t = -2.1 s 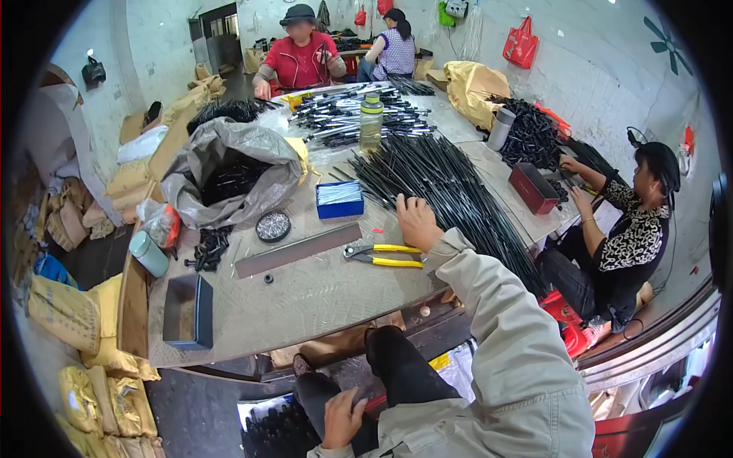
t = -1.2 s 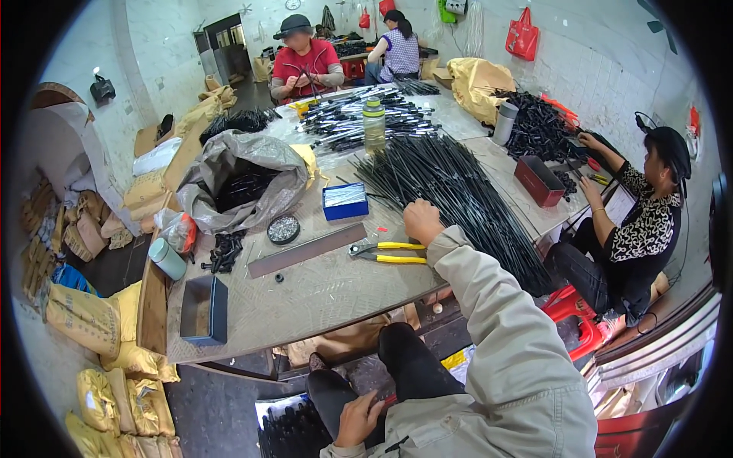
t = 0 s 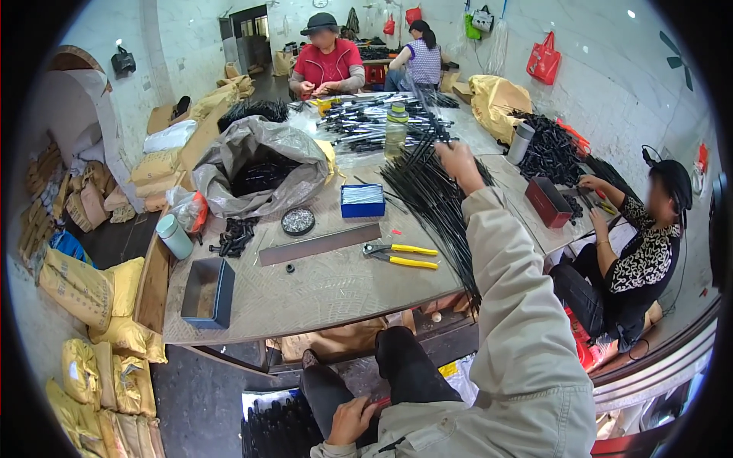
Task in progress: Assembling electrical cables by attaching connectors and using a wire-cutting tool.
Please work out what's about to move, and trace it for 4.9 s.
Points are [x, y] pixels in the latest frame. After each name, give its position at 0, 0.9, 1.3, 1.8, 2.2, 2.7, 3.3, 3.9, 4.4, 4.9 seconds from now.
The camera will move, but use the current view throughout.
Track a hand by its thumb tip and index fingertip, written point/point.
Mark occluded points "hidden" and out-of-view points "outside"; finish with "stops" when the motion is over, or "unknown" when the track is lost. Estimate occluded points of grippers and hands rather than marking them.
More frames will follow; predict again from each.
bundle of thin black rods: [444, 155] [292, 125] [321, 227] [321, 248] [332, 254] [334, 247] [337, 235] [346, 227] [315, 254] [295, 263]
left hand: [374, 407]/[369, 398] [355, 208]/[339, 187] [321, 212]/[334, 216] [334, 248]/[343, 246] [327, 235]/[338, 220] [335, 230]/[338, 220] [340, 230]/[355, 227] [347, 231]/[365, 221] [332, 243]/[329, 223] [323, 264]/[311, 232]
right hand: [435, 151]/[441, 158] [322, 169]/[325, 156] [356, 323]/[348, 311] [362, 315]/[352, 316] [365, 278]/[356, 276] [365, 278]/[356, 275] [362, 277]/[361, 277] [377, 273]/[368, 282] [370, 249]/[368, 258] [428, 212]/[435, 215]

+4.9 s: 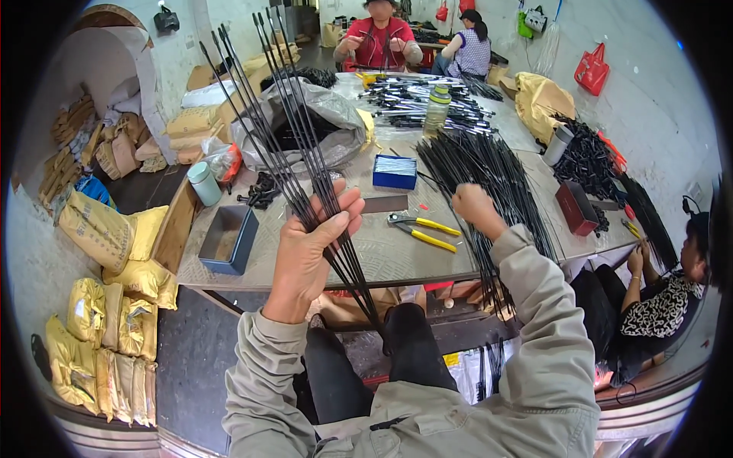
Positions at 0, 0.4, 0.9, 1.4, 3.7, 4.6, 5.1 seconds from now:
bundle of thin black rods: [321, 212] [339, 210] [317, 273] [343, 251] [350, 261] [348, 265] [347, 267]
thin silver wire: hidden hidden hidden hidden hidden [396, 158] [358, 197]
left hand: [347, 216]/[341, 186] [364, 216]/[355, 187] [323, 246]/[323, 233] [350, 201]/[363, 182] [341, 274]/[361, 248] unknown
right hand: [457, 193]/[464, 198] [369, 262]/[353, 267] [351, 327]/[335, 333] [359, 315]/[350, 309] [401, 153]/[401, 153] [401, 163]/[401, 163] [371, 196]/[364, 196]

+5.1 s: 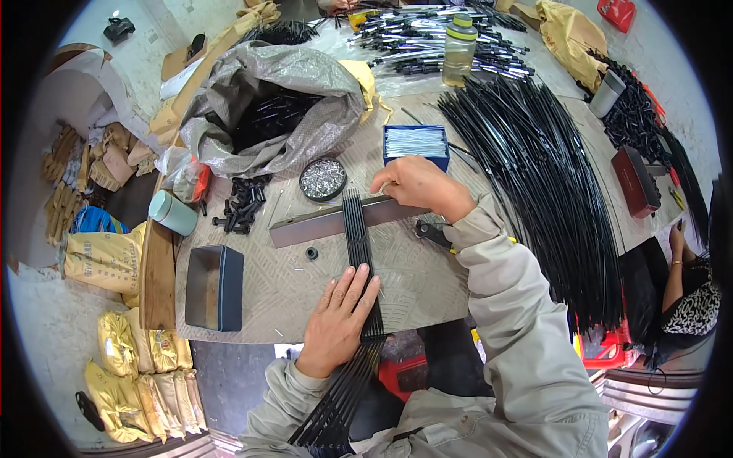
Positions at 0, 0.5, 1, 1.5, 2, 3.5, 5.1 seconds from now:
thin silver wire: [369, 192] [371, 194] [367, 194] [358, 193] [359, 192] [355, 184] [361, 201]
left hand: [358, 315]/[376, 280] [388, 330]/[378, 280] [385, 331]/[375, 279] [385, 332]/[373, 278] [391, 347]/[373, 281] [387, 333]/[373, 280] unknown
right hand: [387, 189]/[377, 189] [398, 189]/[385, 189] [393, 189]/[383, 191] [382, 188]/[374, 188] [377, 186]/[372, 187] [380, 175]/[379, 176] [386, 195]/[377, 195]

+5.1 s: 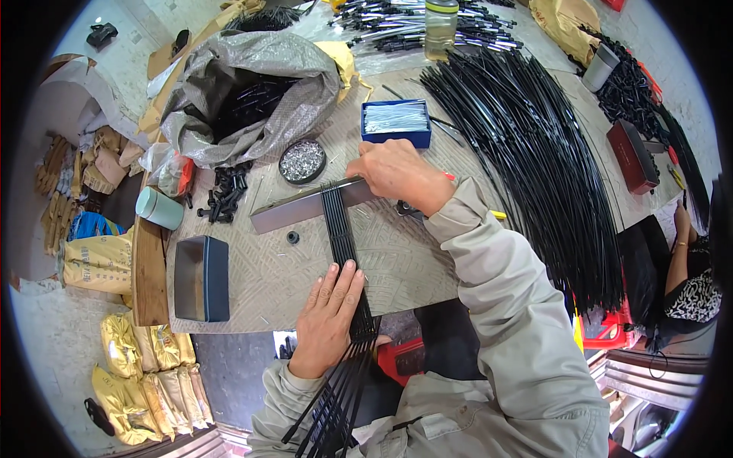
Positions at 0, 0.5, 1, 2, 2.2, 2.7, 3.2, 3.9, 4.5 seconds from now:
bundle of thin black rods: hidden hidden [355, 303] [357, 301] [357, 300] [356, 297] [357, 289] [354, 258] [354, 258]
right hand: [367, 174]/[358, 175] [363, 171]/[361, 173] [358, 169]/[359, 171] [351, 178]/[346, 173] [359, 171]/[356, 168] [361, 178]/[353, 175] [383, 118]/[386, 116] [401, 91]/[396, 88] [400, 99]/[400, 102]

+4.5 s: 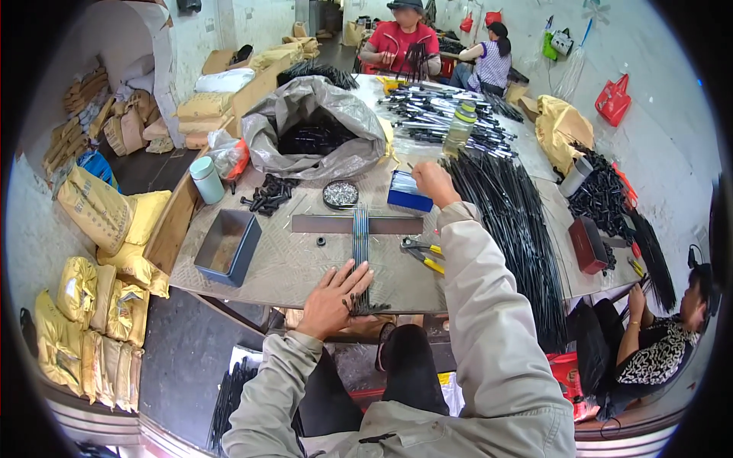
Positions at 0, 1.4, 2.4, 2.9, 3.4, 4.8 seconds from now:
bundle of thin black rods: [361, 269] [368, 291] [359, 288] [478, 434] [328, 327] [351, 385]
thin silver wire: [410, 167] [392, 281] hidden hidden hidden [338, 349]
left hand: [373, 321]/[370, 273] [386, 293]/[397, 269] [361, 313]/[377, 283] [415, 386]/[416, 368] [322, 356]/[321, 336] [346, 349]/[358, 357]
right hand: [418, 175]/[416, 177] [412, 292]/[411, 278] [398, 357]/[397, 348] outside [383, 409]/[374, 402] [331, 166]/[321, 179]

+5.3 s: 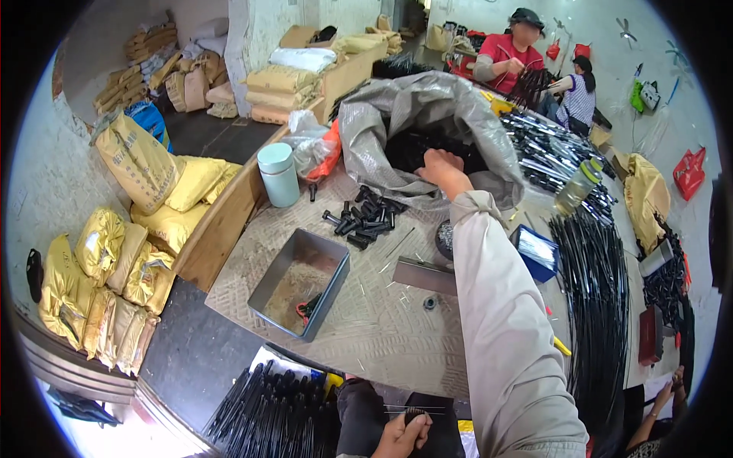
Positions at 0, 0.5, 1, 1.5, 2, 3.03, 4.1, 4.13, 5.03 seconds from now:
bundle of thin black rods: [412, 433] [411, 439] [413, 455] outside outside outside stops
thin silver wire: [415, 408] [411, 408] [415, 410] [434, 422] [454, 434] [472, 448] [457, 450] [458, 451] [449, 457]
thin silver wire: [415, 413] [411, 413] [415, 416] [433, 427] [453, 437] [466, 454] [444, 457] [444, 457] outside
short black plastic connector: hidden hidden [344, 218] [470, 374] [467, 423] [460, 448] [436, 447] [437, 448] outside
black plastic tube connector: hidden hidden hidden [503, 365] [492, 405] [483, 426] [487, 456] [488, 457] outside
left hand: [424, 416]/[428, 427] [420, 417]/[425, 425] [425, 421]/[430, 428] [427, 422]/[430, 426] [435, 441]/[444, 443] outside/[445, 450] outside/[431, 449] outside/[431, 449] outside
right hand: [424, 169]/[429, 162] [409, 207]/[416, 200] [354, 230]/[355, 225] [468, 376]/[466, 351] [473, 415]/[463, 407] [463, 446]/[450, 439] [466, 450]/[460, 437] [466, 452]/[460, 438] outside

